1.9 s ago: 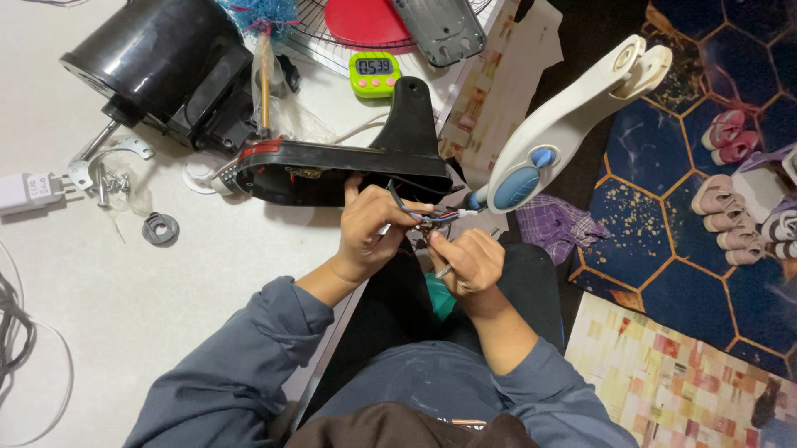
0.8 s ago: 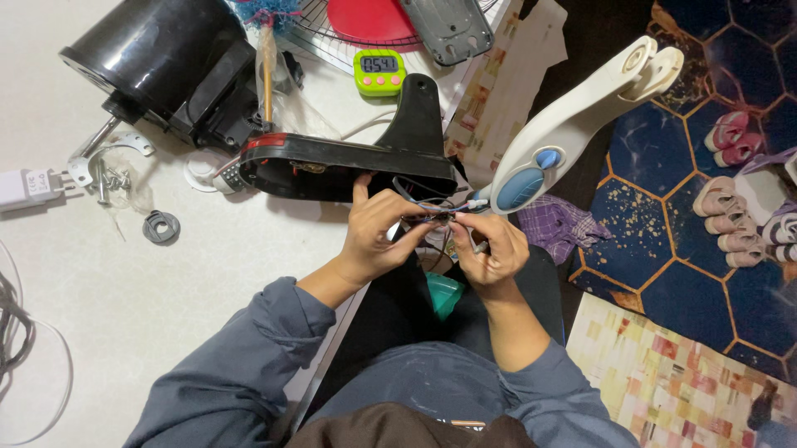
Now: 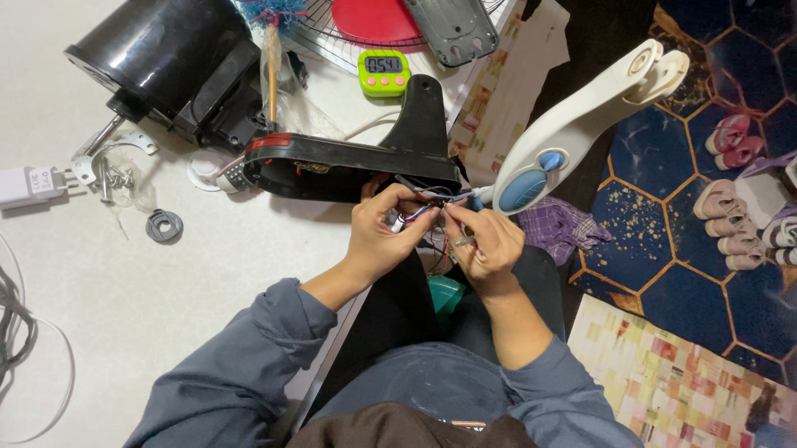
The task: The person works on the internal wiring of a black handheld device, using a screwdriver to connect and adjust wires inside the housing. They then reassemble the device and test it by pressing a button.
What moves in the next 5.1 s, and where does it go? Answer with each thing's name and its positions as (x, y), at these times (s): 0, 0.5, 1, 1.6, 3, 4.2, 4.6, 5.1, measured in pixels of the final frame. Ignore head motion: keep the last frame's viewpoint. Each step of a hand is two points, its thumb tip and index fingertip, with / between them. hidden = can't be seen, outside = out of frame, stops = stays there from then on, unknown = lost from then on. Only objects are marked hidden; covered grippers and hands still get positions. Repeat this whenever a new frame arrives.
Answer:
metal screwdriver shaft: (466, 241) (464, 247) (476, 234) (478, 216) (484, 225) (486, 232) (472, 226) (466, 236)
left hand: (433, 210)/(426, 197) (429, 210)/(427, 199) (424, 210)/(419, 205) (427, 218)/(422, 211) (430, 228)/(432, 198) (428, 224)/(436, 198) (435, 225)/(436, 183) (430, 202)/(426, 201)
right hand: (445, 211)/(454, 208) (437, 219)/(451, 214) (440, 219)/(455, 207) (443, 219)/(453, 213) (449, 229)/(455, 203) (461, 222)/(462, 215) (450, 222)/(445, 210) (461, 202)/(459, 213)

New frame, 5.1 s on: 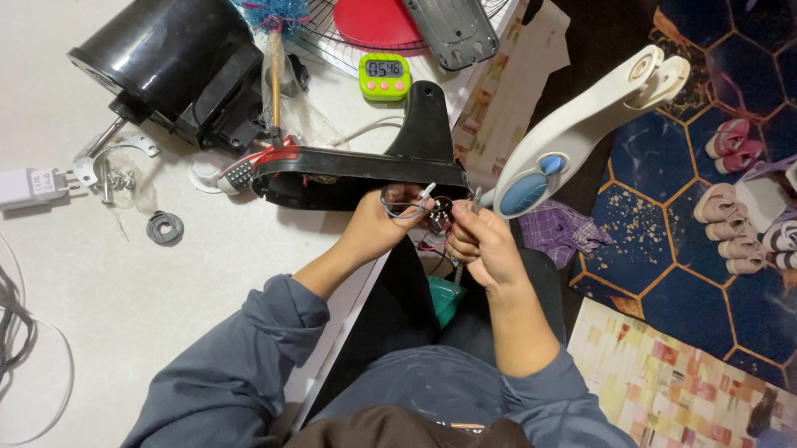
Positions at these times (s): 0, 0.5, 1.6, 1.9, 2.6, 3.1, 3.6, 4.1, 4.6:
metal screwdriver shaft: (467, 239) (546, 220) (520, 235) (519, 244) (534, 227) (529, 247) (547, 221) (484, 234) (562, 240)
left hand: (431, 204)/(427, 203) (430, 206)/(427, 197) (433, 214)/(435, 203) (442, 224)/(438, 202) (440, 216)/(439, 210) (441, 221)/(436, 211) (438, 217)/(437, 207) (436, 228)/(437, 211) (437, 220)/(437, 202)
right hand: (461, 205)/(460, 216) (584, 212)/(567, 215) (506, 234)/(520, 229) (481, 229)/(485, 224) (479, 220)/(482, 215) (467, 225)/(470, 222) (493, 221)/(498, 205) (487, 253)/(486, 231) (539, 236)/(540, 232)

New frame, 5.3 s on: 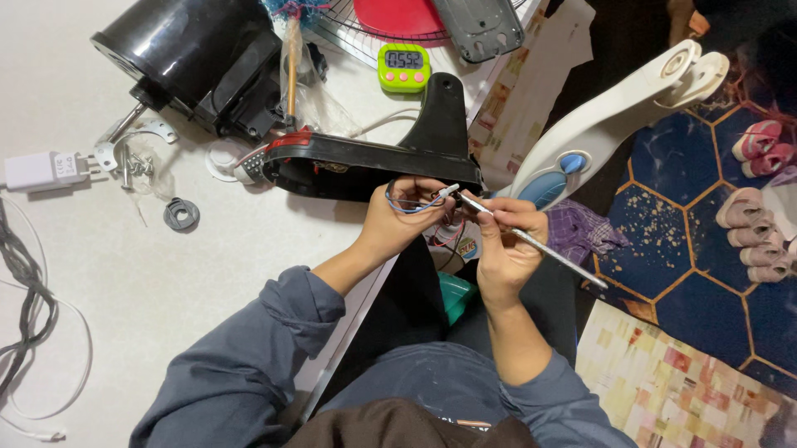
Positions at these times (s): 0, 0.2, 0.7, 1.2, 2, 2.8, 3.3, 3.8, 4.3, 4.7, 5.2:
metal screwdriver shaft: (530, 240) (528, 239) (528, 241) (531, 235) (541, 227) (542, 221) (537, 213) (517, 255) (497, 251) (485, 252) (468, 263)
wire bundle with small switch and white connector: (443, 199) (445, 201) (447, 203) (447, 206) (448, 208) (451, 213) (447, 212) (443, 206) (448, 211) (455, 213) (456, 221)
left hand: (447, 206)/(445, 189) (448, 206)/(446, 192) (451, 211)/(449, 197) (449, 210)/(445, 200) (452, 218)/(449, 206) (451, 219)/(447, 210) (447, 219)/(443, 210) (444, 211)/(445, 199) (448, 220)/(449, 207) (448, 222)/(452, 206) (451, 228)/(449, 218)
right hand: (482, 215)/(501, 217) (481, 214)/(501, 215) (479, 217)/(501, 219) (478, 216)/(498, 217) (487, 218)/(503, 216) (486, 216)/(503, 216) (482, 216)/(498, 211) (469, 224)/(483, 227) (471, 238)/(470, 230) (454, 234)/(474, 202) (453, 237)/(469, 208)

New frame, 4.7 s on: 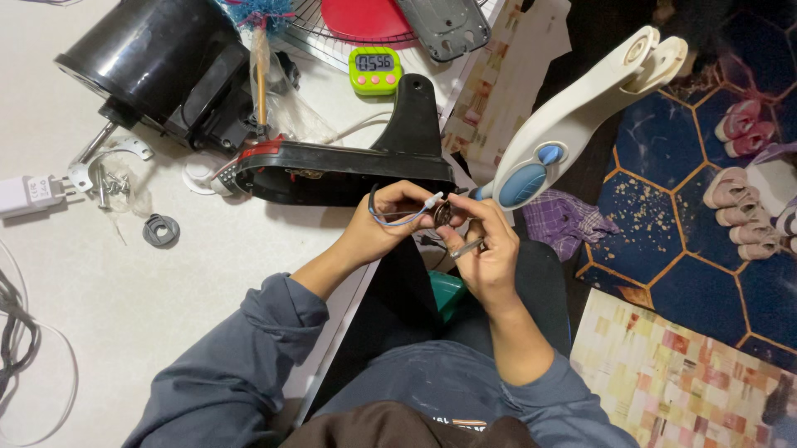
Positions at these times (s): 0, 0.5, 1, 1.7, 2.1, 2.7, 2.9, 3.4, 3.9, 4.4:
metal screwdriver shaft: (468, 248) (450, 259) (494, 234) (484, 253) (487, 242) (493, 239) (472, 249) (445, 252) (465, 250) (493, 194)
right hand: (436, 232)/(453, 198) (435, 235)/(447, 205) (441, 233)/(446, 200) (434, 233)/(443, 206) (442, 231)/(452, 195) (447, 222)/(456, 207) (447, 221)/(451, 208) (446, 219)/(454, 212) (454, 221)/(453, 210) (459, 221)/(456, 220)

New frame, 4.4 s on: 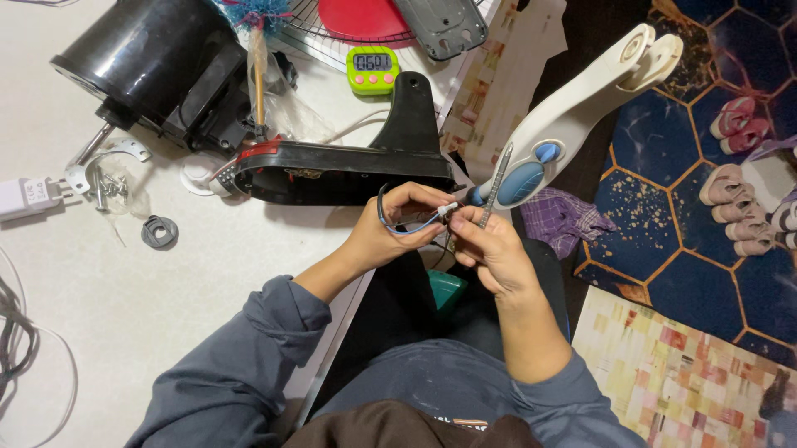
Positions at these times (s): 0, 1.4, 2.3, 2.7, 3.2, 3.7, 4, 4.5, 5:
metal screwdriver shaft: (493, 194) (507, 203) (498, 200) (498, 196) (496, 205) (505, 212) (479, 224) (477, 237) (486, 199)

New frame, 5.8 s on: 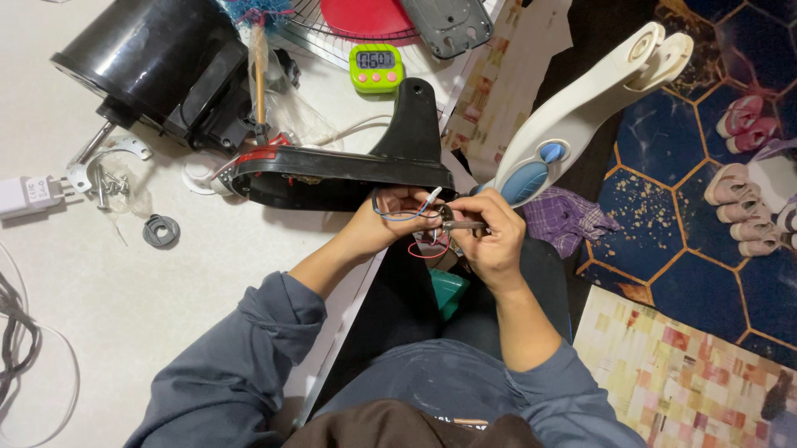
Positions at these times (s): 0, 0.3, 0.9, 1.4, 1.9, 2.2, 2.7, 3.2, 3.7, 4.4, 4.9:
metal screwdriver shaft: (466, 225) (467, 224) (462, 226) (453, 223) (447, 217) (467, 214) (451, 204) (449, 199) (478, 188) (481, 207) (473, 209)
left hand: (434, 222)/(438, 206) (431, 222)/(437, 205) (424, 221)/(431, 208) (417, 221)/(427, 219) (416, 222)/(426, 221) (420, 218)/(430, 211) (435, 229)/(441, 200) (432, 226)/(436, 205) (438, 230)/(449, 208) (435, 237)/(436, 198) (436, 234)/(435, 205)
right hand: (449, 213)/(454, 203) (448, 214)/(451, 205) (445, 222)/(447, 209) (455, 228)/(450, 212) (455, 222)/(448, 207) (448, 216)/(451, 206) (447, 209)/(455, 204) (444, 209)/(451, 203) (458, 214)/(455, 208) (453, 219)/(455, 200) (447, 221)/(450, 216)

